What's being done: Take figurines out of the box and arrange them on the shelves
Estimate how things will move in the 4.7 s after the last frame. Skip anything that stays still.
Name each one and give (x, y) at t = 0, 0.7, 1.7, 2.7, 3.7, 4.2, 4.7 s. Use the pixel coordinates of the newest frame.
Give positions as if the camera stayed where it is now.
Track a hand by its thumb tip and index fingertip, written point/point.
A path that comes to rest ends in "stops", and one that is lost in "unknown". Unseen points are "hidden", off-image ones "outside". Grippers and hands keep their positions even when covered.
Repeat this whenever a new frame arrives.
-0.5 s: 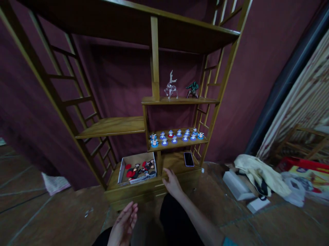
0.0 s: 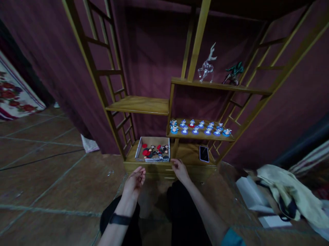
black-haired figurine with yellow sash: hidden hidden hidden hidden (157, 148) (149, 146) (146, 145)
dark round figurine base: hidden hidden (141, 153) (133, 151) (134, 151) (142, 150) (141, 148)
left hand: (142, 174)/(140, 168) (134, 155)/(133, 152) (139, 151)/(140, 149) (131, 150)/(133, 148) (133, 151)/(134, 149) (139, 151)/(140, 149) (141, 149)/(140, 149)
right hand: (173, 166)/(170, 160) (161, 153)/(157, 149) (145, 152)/(143, 147) (164, 151)/(164, 150) (154, 150)/(155, 148) (149, 144)/(150, 144) (144, 147)/(146, 145)

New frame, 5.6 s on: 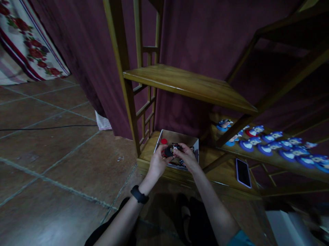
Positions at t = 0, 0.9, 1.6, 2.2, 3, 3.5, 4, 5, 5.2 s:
left hand: (173, 159)/(169, 148) (173, 155)/(171, 147) (170, 153)/(170, 152) (170, 154)/(169, 153) (170, 153)/(169, 152) (169, 154)/(168, 153) (168, 154)/(167, 149) (173, 155)/(170, 147) (175, 156)/(171, 147)

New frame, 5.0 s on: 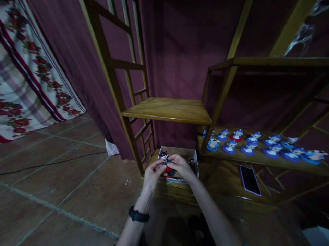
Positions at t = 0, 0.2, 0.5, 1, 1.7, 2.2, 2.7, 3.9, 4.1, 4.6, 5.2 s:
black-haired figurine with yellow sash: (164, 158) (165, 158) (165, 162) (168, 181) (178, 204) (180, 213) (178, 217) (175, 220) (175, 219) (175, 222) (174, 219)
dark round figurine base: (166, 163) (166, 163) (165, 169) (178, 184) (176, 216) (180, 231) (178, 232) (174, 236) (173, 234) (176, 238) (182, 235)
left hand: (167, 167)/(164, 160) (167, 167)/(164, 160) (167, 174)/(164, 164) (173, 196)/(169, 182) (180, 227)/(179, 205) (186, 245)/(181, 215) outside/(169, 205) outside/(165, 217) outside/(162, 218) outside/(167, 222) outside/(170, 225)
right hand: (168, 165)/(168, 160) (169, 166)/(169, 160) (171, 171)/(170, 163) (177, 194)/(178, 175) (187, 225)/(181, 197) (191, 236)/(185, 215) (192, 245)/(184, 213) outside/(180, 220) outside/(180, 221) outside/(183, 221) outside/(189, 210)

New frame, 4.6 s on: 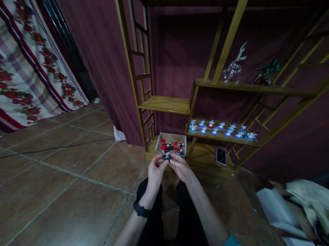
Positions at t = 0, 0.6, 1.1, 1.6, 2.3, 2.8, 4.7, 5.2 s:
black-haired figurine with yellow sash: (166, 153) (165, 152) (167, 149) (167, 148) (169, 127) (181, 92) (185, 100) (185, 100)
dark round figurine base: (166, 158) (168, 156) (169, 156) (168, 154) (170, 132) (181, 98) (185, 105) (185, 105)
left hand: (168, 162)/(163, 155) (166, 160)/(164, 154) (166, 158)/(165, 152) (170, 157)/(167, 149) (172, 134)/(169, 128) (187, 100)/(182, 98) (164, 140)/(162, 135) (157, 141)/(155, 139)
right hand: (171, 162)/(169, 153) (172, 158)/(172, 150) (173, 158)/(172, 151) (174, 156)/(173, 150) (181, 153)/(179, 149) (187, 166)/(184, 164) (180, 153)/(178, 151) (175, 139)/(176, 137)

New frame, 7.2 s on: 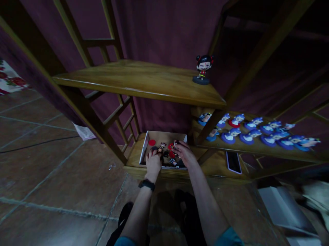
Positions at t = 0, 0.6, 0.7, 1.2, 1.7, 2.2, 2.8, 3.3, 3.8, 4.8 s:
black-haired figurine with hair buns: (175, 145) (176, 144) (175, 144) (168, 148) (164, 150) (163, 151) (162, 152) (159, 155) (157, 151) (157, 152)
dark round figurine base: (155, 150) (164, 150) (163, 147) (160, 150) (158, 152) (158, 154) (158, 157) stops
left hand: (160, 159)/(162, 154) (164, 155)/(164, 150) (165, 152)/(165, 148) (157, 153)/(159, 151) (156, 154)/(156, 153) (158, 154)/(157, 154) (157, 156)/(157, 156) (157, 157)/(157, 158) (156, 156)/(156, 156) (158, 157)/(155, 155)
right hand: (176, 145)/(178, 143) (177, 144)/(179, 142) (177, 144)/(179, 142) (168, 149)/(168, 143) (163, 152)/(163, 144) (163, 155)/(161, 147) (163, 156)/(160, 147) (162, 158)/(158, 148) (162, 157)/(163, 143) (159, 157)/(159, 154)

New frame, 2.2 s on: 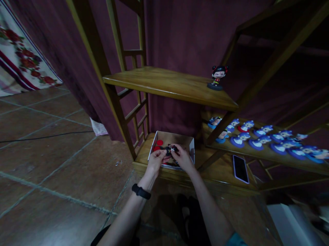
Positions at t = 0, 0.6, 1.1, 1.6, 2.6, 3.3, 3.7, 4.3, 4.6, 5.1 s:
black-haired figurine with hair buns: (173, 149) (172, 150) (169, 152) (167, 149) (167, 149) (166, 150) (168, 150) (168, 150) (167, 147) (169, 146)
right hand: (172, 153)/(171, 145) (171, 154)/(169, 145) (171, 155)/(168, 146) (171, 154)/(172, 142) (169, 154)/(168, 152) (169, 154)/(167, 150) (170, 156)/(169, 154) (171, 155)/(167, 156) (171, 152)/(169, 150) (171, 153)/(169, 149)

